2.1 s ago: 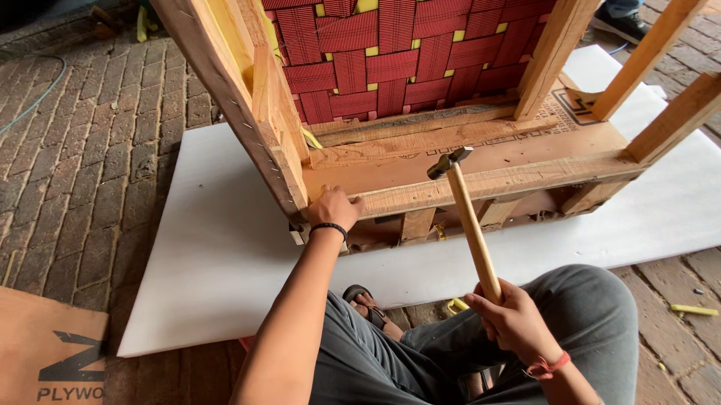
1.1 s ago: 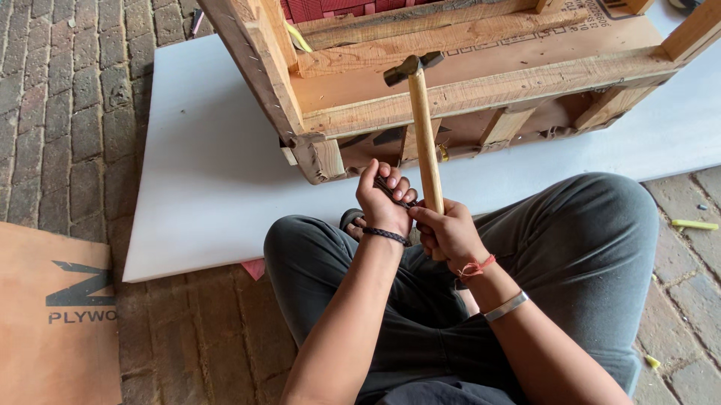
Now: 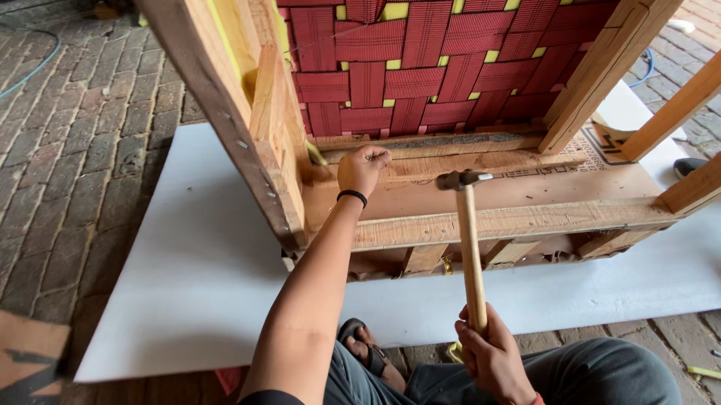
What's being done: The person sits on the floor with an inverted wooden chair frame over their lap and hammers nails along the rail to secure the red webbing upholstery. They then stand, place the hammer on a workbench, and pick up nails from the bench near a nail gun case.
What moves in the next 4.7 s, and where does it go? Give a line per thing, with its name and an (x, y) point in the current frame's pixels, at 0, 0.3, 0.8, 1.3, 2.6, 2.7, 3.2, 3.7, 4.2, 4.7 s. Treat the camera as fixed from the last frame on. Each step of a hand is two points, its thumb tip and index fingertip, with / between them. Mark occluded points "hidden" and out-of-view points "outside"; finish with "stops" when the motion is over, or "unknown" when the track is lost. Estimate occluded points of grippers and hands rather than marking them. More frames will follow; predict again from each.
wooden-handled hammer: (470, 250) (450, 231) (433, 199) (461, 179) (669, 216) (538, 151) (652, 212) (669, 212) (637, 194) (572, 125)
bunch of dark nails: (371, 159) (374, 166) hidden hidden (348, 184) (350, 183) (350, 183) (353, 183) (349, 182) hidden
single steel nail: (386, 154) (387, 164) (393, 165) (397, 165) hidden hidden hidden hidden hidden hidden
left hand: (388, 156)/(385, 154) (391, 161)/(389, 160) (397, 162)/(393, 160) (398, 161)/(396, 160) (357, 173)/(354, 177) (357, 174)/(354, 179) (357, 175)/(355, 179) (360, 174)/(358, 180) (358, 177)/(356, 181) (346, 175)/(353, 187)
right hand: (462, 320)/(460, 317) (470, 286)/(453, 294) (452, 243)/(452, 265) (468, 218)/(458, 232) (586, 239)/(539, 235) (489, 213)/(475, 233) (552, 214)/(510, 225) (576, 226)/(523, 229) (586, 231)/(530, 233) (554, 222)/(508, 227)

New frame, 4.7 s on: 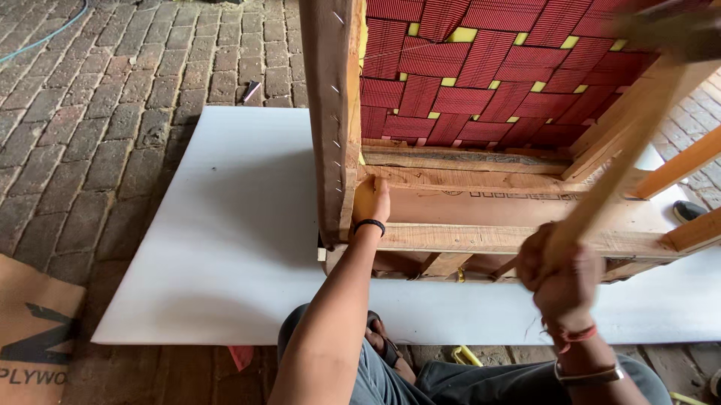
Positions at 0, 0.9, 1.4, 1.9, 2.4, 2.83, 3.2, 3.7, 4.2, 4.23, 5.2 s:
wooden-handled hammer: (617, 163) (460, 221) (476, 198) (677, 213) (465, 264) (459, 262) (459, 262) (505, 246) (502, 218) (509, 214) (668, 237)
left hand: (378, 179)/(382, 191) (376, 181)/(380, 186) (386, 180)/(389, 186) (377, 181)/(377, 188) (375, 178)/(376, 186) (411, 173)/(402, 185) (412, 169)/(414, 171) (448, 178)/(447, 179) (451, 180)/(448, 180) (451, 181)/(448, 180) (407, 187)/(404, 189)
right hand: (591, 247)/(543, 247) (473, 251)/(474, 278) (486, 235)/(482, 260) (567, 223)/(533, 232) (477, 298)/(473, 325) (473, 298)/(470, 324) (472, 305)/(462, 320) (515, 296)/(500, 303) (514, 258)/(501, 274) (517, 256)/(504, 271) (598, 253)/(553, 254)

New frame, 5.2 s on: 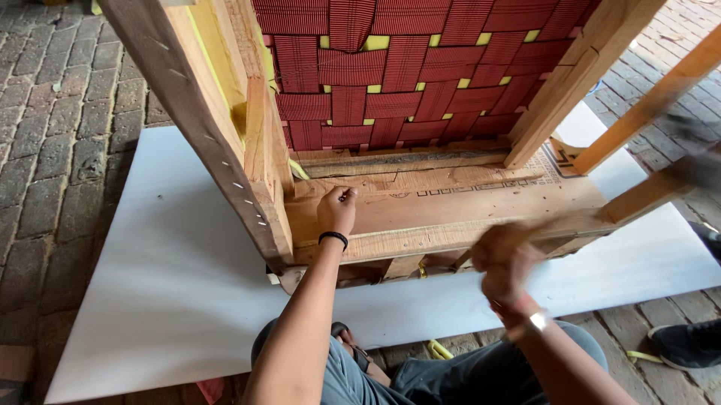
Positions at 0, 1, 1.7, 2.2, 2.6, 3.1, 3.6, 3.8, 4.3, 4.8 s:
wooden-handled hammer: (586, 211) (643, 210) (591, 219) (635, 225) (510, 198) (470, 219) (431, 219) (494, 175) (445, 216) (426, 224)
bunch of dark nails: (344, 197) (355, 194) stops
right hand: (529, 235)/(491, 240) (608, 243)/(552, 251) (535, 219)/(503, 235) (617, 248)/(562, 247) (529, 248)/(500, 262) (479, 247)/(470, 275) (447, 242)/(452, 270) (521, 235)/(488, 250) (472, 248)/(463, 273) (439, 251)/(442, 276)

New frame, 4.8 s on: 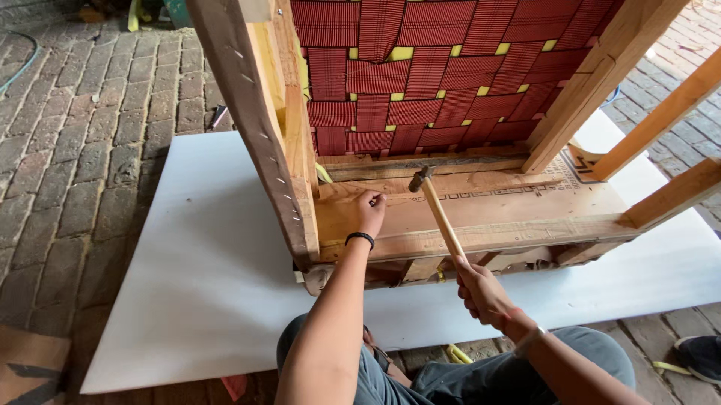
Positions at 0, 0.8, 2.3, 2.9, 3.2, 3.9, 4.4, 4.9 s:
wooden-handled hammer: (445, 228) (458, 251) (438, 263) (482, 238) (497, 232) (493, 243) (516, 212) (489, 220)
bunch of dark nails: (374, 201) (370, 201) hidden (429, 292) (449, 294) hidden hidden hidden
left hand: (383, 195)/(381, 197) (381, 195)/(379, 197) (428, 283)/(420, 300) (442, 290)/(440, 297) (457, 287)/(457, 284) (443, 183)/(445, 183) stops
right hand: (459, 255)/(461, 279) (472, 288)/(471, 312) (425, 310)/(426, 314) (454, 288)/(457, 292) (469, 283)/(471, 284) (511, 288)/(492, 296) (517, 252)/(504, 267) (507, 258)/(499, 279)

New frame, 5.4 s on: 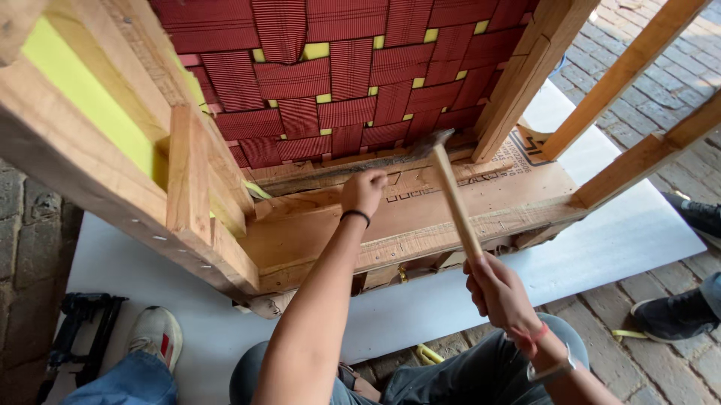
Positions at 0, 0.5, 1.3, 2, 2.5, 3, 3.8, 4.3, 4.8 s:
wooden-handled hammer: (457, 211) (454, 213) (602, 153) (646, 243) (673, 193) (582, 153) (584, 198) (666, 251) (674, 159)
left hand: (383, 177)/(386, 179) (356, 193)/(356, 194) (364, 195)/(363, 197) stops
right hand: (478, 250)/(468, 267) (466, 247)/(462, 269) (573, 224)/(538, 228) (565, 222)/(515, 237) (603, 220)/(547, 214) (559, 231)/(524, 233) (516, 235)/(487, 251) (611, 252)/(548, 243) (633, 244)/(561, 248)

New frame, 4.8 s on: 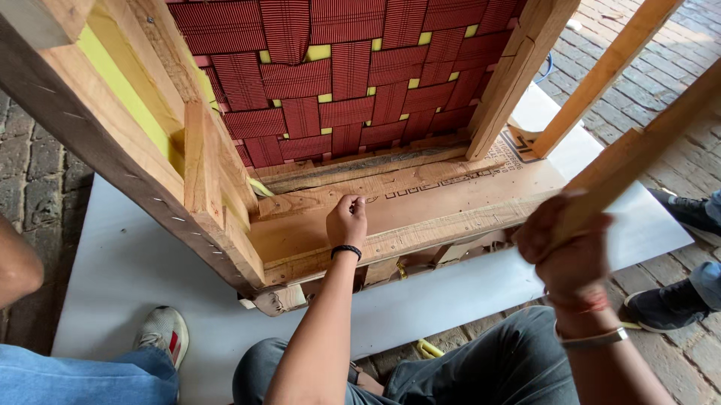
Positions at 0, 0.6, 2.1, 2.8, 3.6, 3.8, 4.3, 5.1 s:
wooden-handled hammer: (648, 146) (615, 152) (436, 219) (443, 258) (439, 259) (440, 262) (470, 244) (468, 197)
bunch of dark nails: (354, 207) (356, 205) (352, 207) (409, 264) (401, 260) (393, 235) hidden hidden
left hand: (362, 197)/(360, 200) (362, 196)/(362, 199) (362, 199)/(359, 203) (404, 249)/(400, 239) (402, 218)/(405, 213) (398, 195)/(407, 198) (415, 170)/(415, 171) (417, 175)/(417, 177)
right hand: (616, 226)/(550, 234) (568, 221)/(521, 229) (462, 232)/(461, 262) (457, 289)/(452, 317) (453, 294)/(450, 323) (455, 298)/(450, 326) (482, 293)/(474, 305) (487, 237)/(477, 257)

